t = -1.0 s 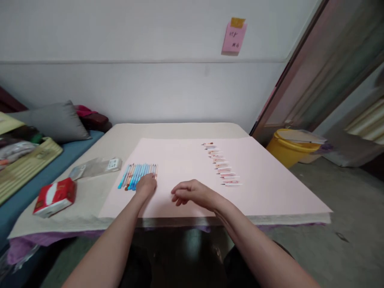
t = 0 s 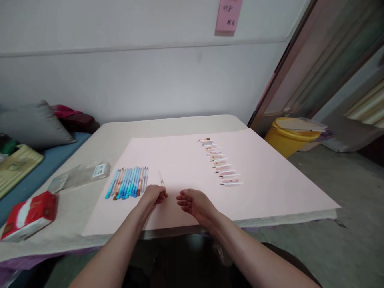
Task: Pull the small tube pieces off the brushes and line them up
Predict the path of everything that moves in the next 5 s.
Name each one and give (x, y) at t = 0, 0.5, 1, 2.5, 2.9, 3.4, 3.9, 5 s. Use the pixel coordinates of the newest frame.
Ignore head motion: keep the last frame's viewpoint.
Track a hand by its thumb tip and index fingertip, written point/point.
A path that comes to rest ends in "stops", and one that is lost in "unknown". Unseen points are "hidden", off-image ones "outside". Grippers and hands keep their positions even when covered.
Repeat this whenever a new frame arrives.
beige pen barrel with brown end: (162, 182) (179, 188) (178, 189) (174, 187) (172, 187) (173, 186) (174, 186) (178, 190)
left hand: (166, 189)/(166, 193) (185, 195)/(181, 202) (179, 191)/(178, 191) (166, 174)/(172, 173) (166, 175)/(168, 177) (171, 178)/(174, 179) (172, 179)/(175, 178) (169, 177)/(169, 180)
right hand: (183, 191)/(182, 193) (180, 194)/(178, 195) (181, 195)/(180, 191) (177, 190)/(177, 194) (175, 190)/(175, 196) (177, 189)/(178, 194) (176, 188)/(179, 194) (180, 193)/(180, 195)

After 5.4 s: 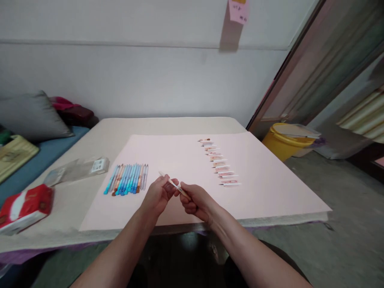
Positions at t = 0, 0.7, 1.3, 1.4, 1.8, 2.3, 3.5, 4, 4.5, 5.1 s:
beige pen barrel with brown end: (185, 194) (185, 193) (186, 193) (187, 191) (188, 191) (188, 196) (191, 183) stops
small pale pen tip tube: (166, 178) (163, 178) (160, 176) (159, 176) (161, 177) (165, 179) (158, 178) (161, 179) (159, 179) (166, 178)
left hand: (170, 175)/(171, 180) (167, 175)/(166, 178) (163, 174)/(162, 177) (163, 174)/(162, 176) (165, 175)/(164, 177) (170, 178)/(171, 181) (160, 174)/(160, 177) (160, 175)/(161, 177) (160, 177)/(161, 177) (166, 177)/(167, 178)
right hand: (181, 183)/(178, 194) (182, 182)/(177, 190) (181, 186)/(177, 186) (182, 184)/(178, 183) (185, 179)/(182, 185) (180, 186)/(182, 189) (187, 189)/(187, 187) (190, 188)/(189, 185) (192, 189)/(190, 184) (191, 189)/(187, 183)

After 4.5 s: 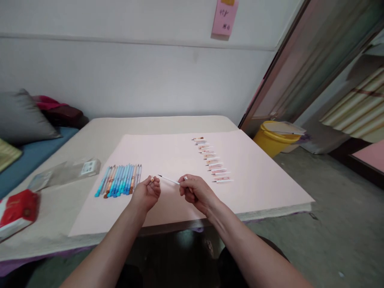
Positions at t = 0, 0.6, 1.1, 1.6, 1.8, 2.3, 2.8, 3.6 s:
beige pen barrel with brown end: (186, 179) (185, 180) (184, 182) (184, 184) (186, 182) (186, 181) (226, 178) hidden
thin white pen refill: (169, 179) (169, 179) (169, 180) (172, 187) (172, 185) (174, 186) (209, 182) (224, 190)
small pale pen tip tube: (152, 179) (158, 178) (165, 179) hidden hidden hidden hidden hidden
left hand: (153, 177)/(154, 177) (159, 177)/(159, 178) (169, 181)/(168, 179) (167, 181)/(166, 182) (166, 180)/(166, 181) (168, 184)/(166, 183) (165, 184)/(165, 183) (162, 182)/(163, 181)
right hand: (184, 187)/(182, 183) (183, 188)/(179, 181) (181, 189)/(176, 182) (181, 190)/(178, 187) (180, 186)/(180, 186) (180, 183)/(181, 185) (219, 180)/(222, 183) (233, 188)/(237, 191)

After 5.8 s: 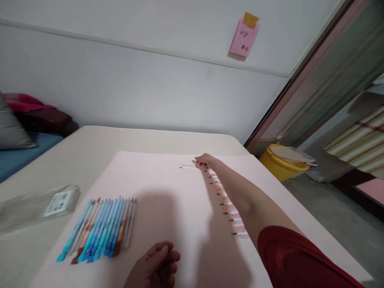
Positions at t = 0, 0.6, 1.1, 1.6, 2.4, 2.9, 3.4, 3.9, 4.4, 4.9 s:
beige pen barrel with brown end: hidden hidden (189, 165) (188, 165) (185, 165) (184, 163) (184, 161) (155, 224) (156, 244) (158, 248)
right hand: (194, 158)/(194, 159) (183, 163)/(184, 164) (188, 159)/(187, 159) (172, 158)/(171, 158) (150, 230)/(145, 231) (183, 167)/(183, 167) (187, 163)/(186, 164) (166, 220)/(164, 221) (168, 233)/(167, 236) (170, 237)/(166, 239)

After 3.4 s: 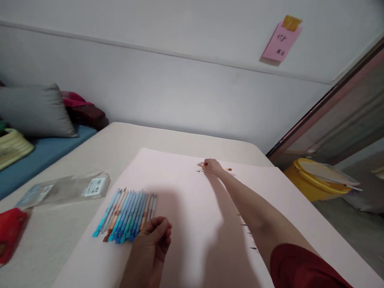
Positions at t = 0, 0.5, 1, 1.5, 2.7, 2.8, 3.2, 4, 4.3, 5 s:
beige pen barrel with brown end: (203, 165) (185, 221) (189, 236) (191, 239) (209, 169) (206, 168) (206, 170) hidden hidden (208, 165)
left hand: (167, 223)/(163, 220) (162, 220)/(161, 213) (169, 227)/(167, 221) (180, 234)/(177, 234) (179, 228)/(178, 226) (178, 226)/(178, 225) (180, 224)/(180, 225) (179, 225)/(179, 226) (178, 225)/(178, 226) (186, 233)/(188, 234)
right hand: (205, 167)/(204, 168) (190, 220)/(188, 221) (194, 233)/(193, 235) (196, 236)/(191, 238) (212, 169)/(210, 170) (208, 167)/(209, 168) (208, 170)/(207, 170) (204, 170)/(202, 169) (202, 167)/(201, 166) (203, 171)/(200, 169)

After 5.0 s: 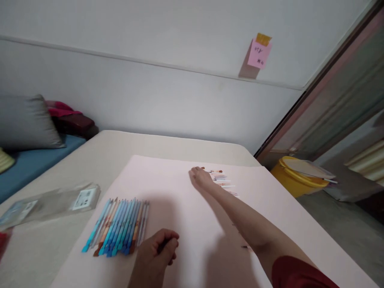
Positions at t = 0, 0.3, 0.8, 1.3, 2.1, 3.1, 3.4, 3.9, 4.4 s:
light gray pen: (145, 222) (145, 222) (139, 231) (145, 237) outside outside outside outside outside
left hand: (177, 237)/(179, 239) (188, 254)/(194, 260) (182, 267)/(190, 271) (165, 251)/(170, 246) (188, 250)/(193, 246) (190, 256)/(193, 251) (189, 254)/(193, 256) (190, 257)/(190, 243) (190, 258)/(189, 246)
right hand: (195, 175)/(192, 173) (171, 209)/(167, 205) (147, 224)/(149, 214) (163, 242)/(164, 238) (201, 273)/outside (202, 270)/(201, 287) (203, 270)/outside (203, 270)/outside (204, 272)/outside

